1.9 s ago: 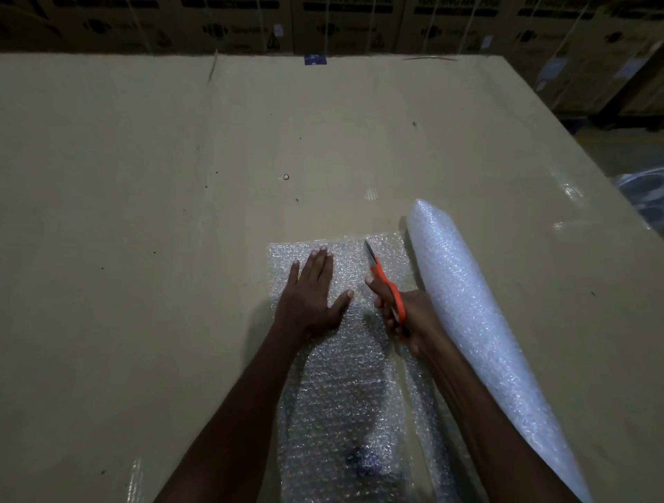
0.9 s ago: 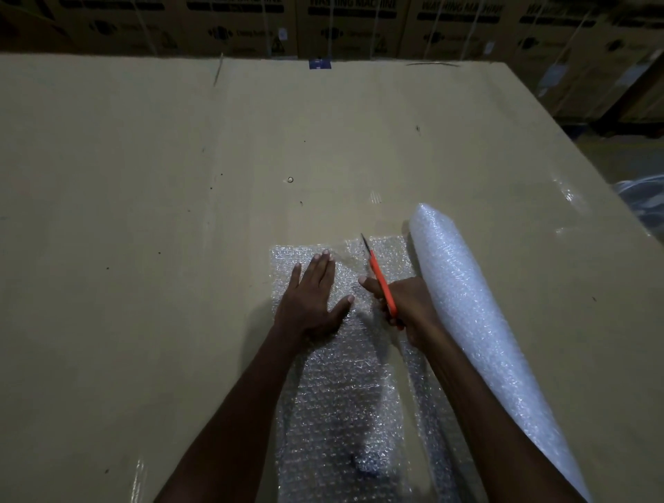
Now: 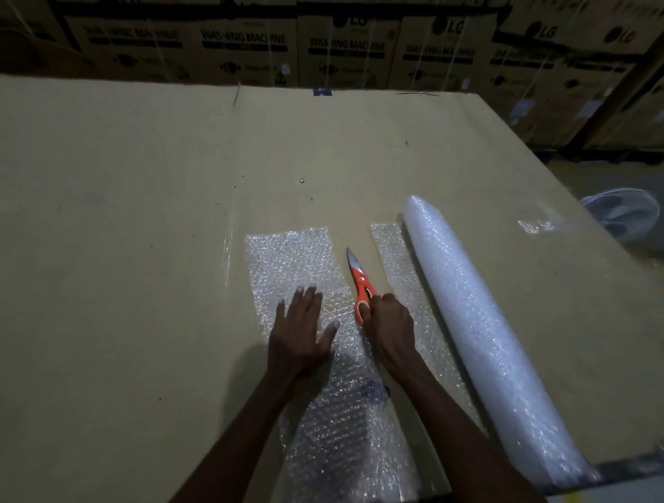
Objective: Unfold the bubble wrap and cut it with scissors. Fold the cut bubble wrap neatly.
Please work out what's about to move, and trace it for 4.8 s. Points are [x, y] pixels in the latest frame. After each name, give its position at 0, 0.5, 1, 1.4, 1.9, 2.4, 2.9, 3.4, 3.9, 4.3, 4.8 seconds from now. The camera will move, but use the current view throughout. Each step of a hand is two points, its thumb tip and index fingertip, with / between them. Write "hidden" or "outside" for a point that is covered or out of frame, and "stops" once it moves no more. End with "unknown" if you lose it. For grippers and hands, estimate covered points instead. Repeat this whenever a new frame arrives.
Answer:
cut piece of bubble wrap: [316, 337] [300, 353] [280, 356] [258, 342] [262, 337] [255, 350] [262, 333] [268, 294] [267, 264] [272, 265] [260, 250]
left hand: [334, 323]/[317, 298] [315, 352]/[291, 313] [275, 399]/[262, 363] [260, 394]/[252, 347] [255, 393]/[246, 338] [237, 478]/[232, 459] [237, 411]/[233, 403] [228, 299]/[228, 292] [228, 220]/[222, 215] [237, 219]/[231, 216] [248, 273]/[251, 267]
right hand: [366, 300]/[374, 302] [362, 339]/[365, 321] [292, 412]/[309, 379] [271, 391]/[292, 342] [269, 387]/[291, 343] [269, 478]/[278, 454] [309, 399]/[307, 391] [307, 282]/[301, 276] [298, 218]/[300, 216] [300, 218]/[309, 217] [276, 260]/[280, 248]

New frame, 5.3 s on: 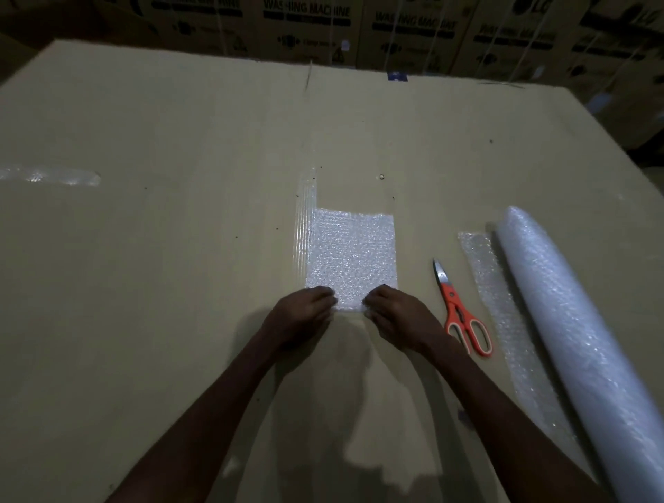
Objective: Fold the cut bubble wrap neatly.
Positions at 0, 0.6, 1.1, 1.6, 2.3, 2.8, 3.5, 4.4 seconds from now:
cut piece of bubble wrap: [353, 261] [344, 292] [347, 275] [340, 272] [355, 282] [352, 274] [301, 288] [178, 256]
left hand: [331, 311]/[333, 303] [309, 303]/[309, 295] [311, 249]/[312, 240] [303, 257]/[306, 239] [339, 292]/[331, 278] [338, 281]/[318, 258] [279, 290]/[271, 291] [140, 254]/[134, 243]
right hand: [368, 311]/[364, 305] [381, 303]/[381, 289] [379, 254]/[386, 250] [357, 256]/[370, 245] [379, 279]/[375, 253] [365, 271]/[363, 266] [330, 292]/[337, 284] [188, 251]/[204, 244]

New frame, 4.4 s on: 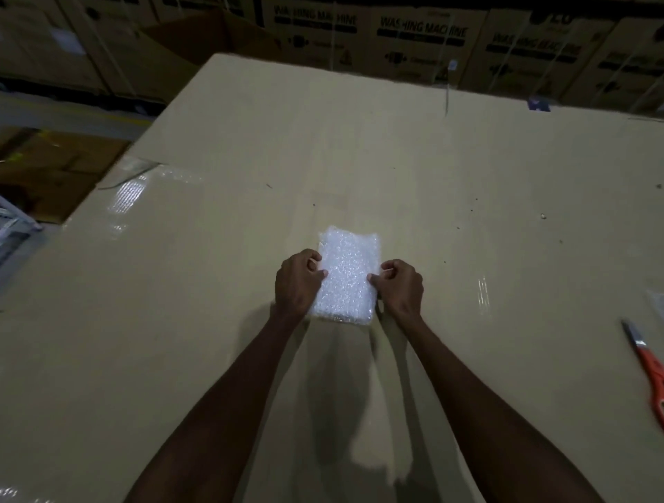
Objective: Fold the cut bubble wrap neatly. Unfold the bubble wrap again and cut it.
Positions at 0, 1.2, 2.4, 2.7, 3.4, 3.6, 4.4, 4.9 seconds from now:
roll of bubble wrap: [658, 303] [658, 303] outside outside outside outside outside outside
left hand: [325, 273]/[319, 261] [438, 337]/[436, 305] outside outside outside outside outside outside
right hand: [369, 276]/[381, 270] [465, 349]/[471, 315] outside outside outside outside outside outside

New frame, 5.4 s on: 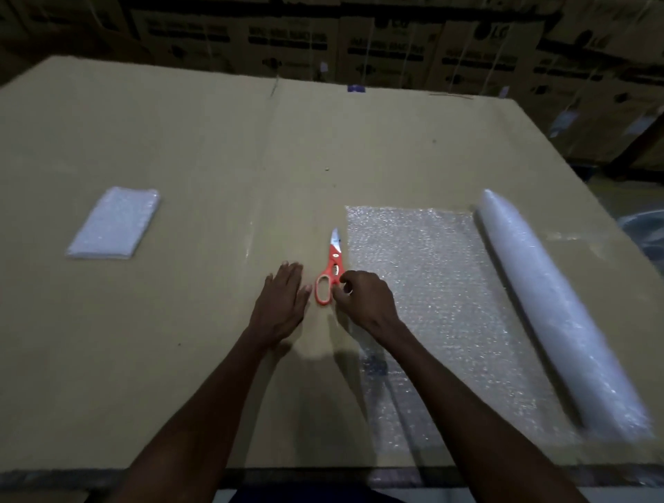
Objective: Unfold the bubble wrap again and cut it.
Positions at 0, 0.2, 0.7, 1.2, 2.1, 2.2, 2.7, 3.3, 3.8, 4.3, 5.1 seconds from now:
orange-handled scissors: [335, 270] [329, 267] [332, 258] [457, 327] outside outside outside outside outside outside [547, 493]
left hand: [306, 286]/[298, 268] [298, 289]/[294, 270] [298, 282]/[297, 263] [370, 325]/[363, 297] [435, 385]/[412, 345] stops
right hand: [334, 287]/[342, 288] [321, 278]/[338, 282] [332, 262]/[332, 267] [430, 335]/[425, 329] outside outside outside outside outside [521, 493]/outside [507, 460]/[503, 491]

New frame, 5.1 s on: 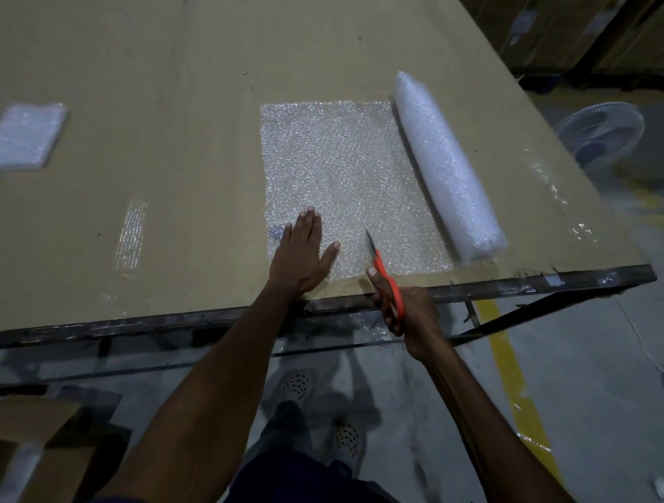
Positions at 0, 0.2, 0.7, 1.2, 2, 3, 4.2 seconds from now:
orange-handled scissors: [385, 276] [385, 278] [381, 264] [380, 258] [377, 247] [374, 236] [368, 220]
left hand: [334, 244]/[314, 214] [334, 244]/[314, 215] [337, 248]/[315, 214] [333, 207]/[316, 184] [332, 207]/[316, 182] [332, 207]/[316, 183] [331, 192]/[313, 167]
right hand: [368, 269]/[372, 298] [369, 272]/[373, 299] [365, 257]/[372, 284] [363, 252]/[369, 279] [359, 241]/[365, 271] [356, 231]/[370, 260] [352, 216]/[361, 241]

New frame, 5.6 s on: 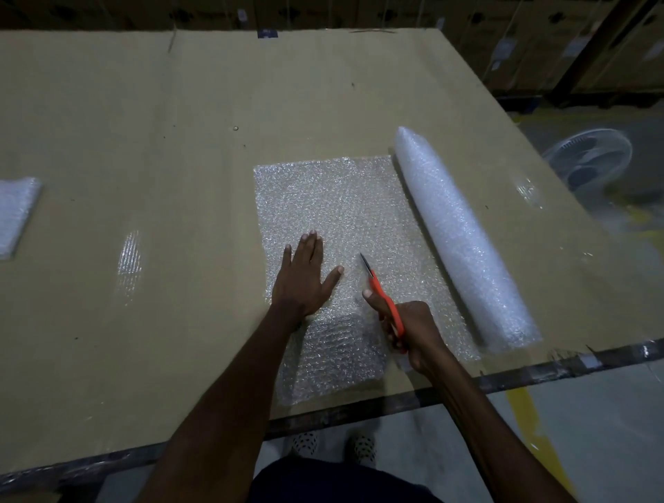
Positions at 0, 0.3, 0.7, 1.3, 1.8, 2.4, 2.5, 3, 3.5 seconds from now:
orange-handled scissors: [382, 296] [378, 289] [379, 285] [370, 272] [368, 264] [370, 259] [367, 253] [365, 249] [365, 247]
left hand: [339, 268]/[317, 238] [340, 268]/[317, 237] [341, 245]/[314, 213] [333, 240]/[314, 212] [333, 240]/[315, 213] [333, 242]/[314, 213] [332, 242]/[314, 212] [322, 218]/[310, 202] [324, 220]/[310, 199]
right hand: [364, 293]/[380, 321] [358, 284]/[376, 312] [361, 281]/[374, 308] [353, 271]/[369, 299] [351, 262]/[371, 292] [354, 257]/[369, 286] [350, 251]/[368, 279] [349, 246]/[366, 273] [349, 244]/[357, 268]

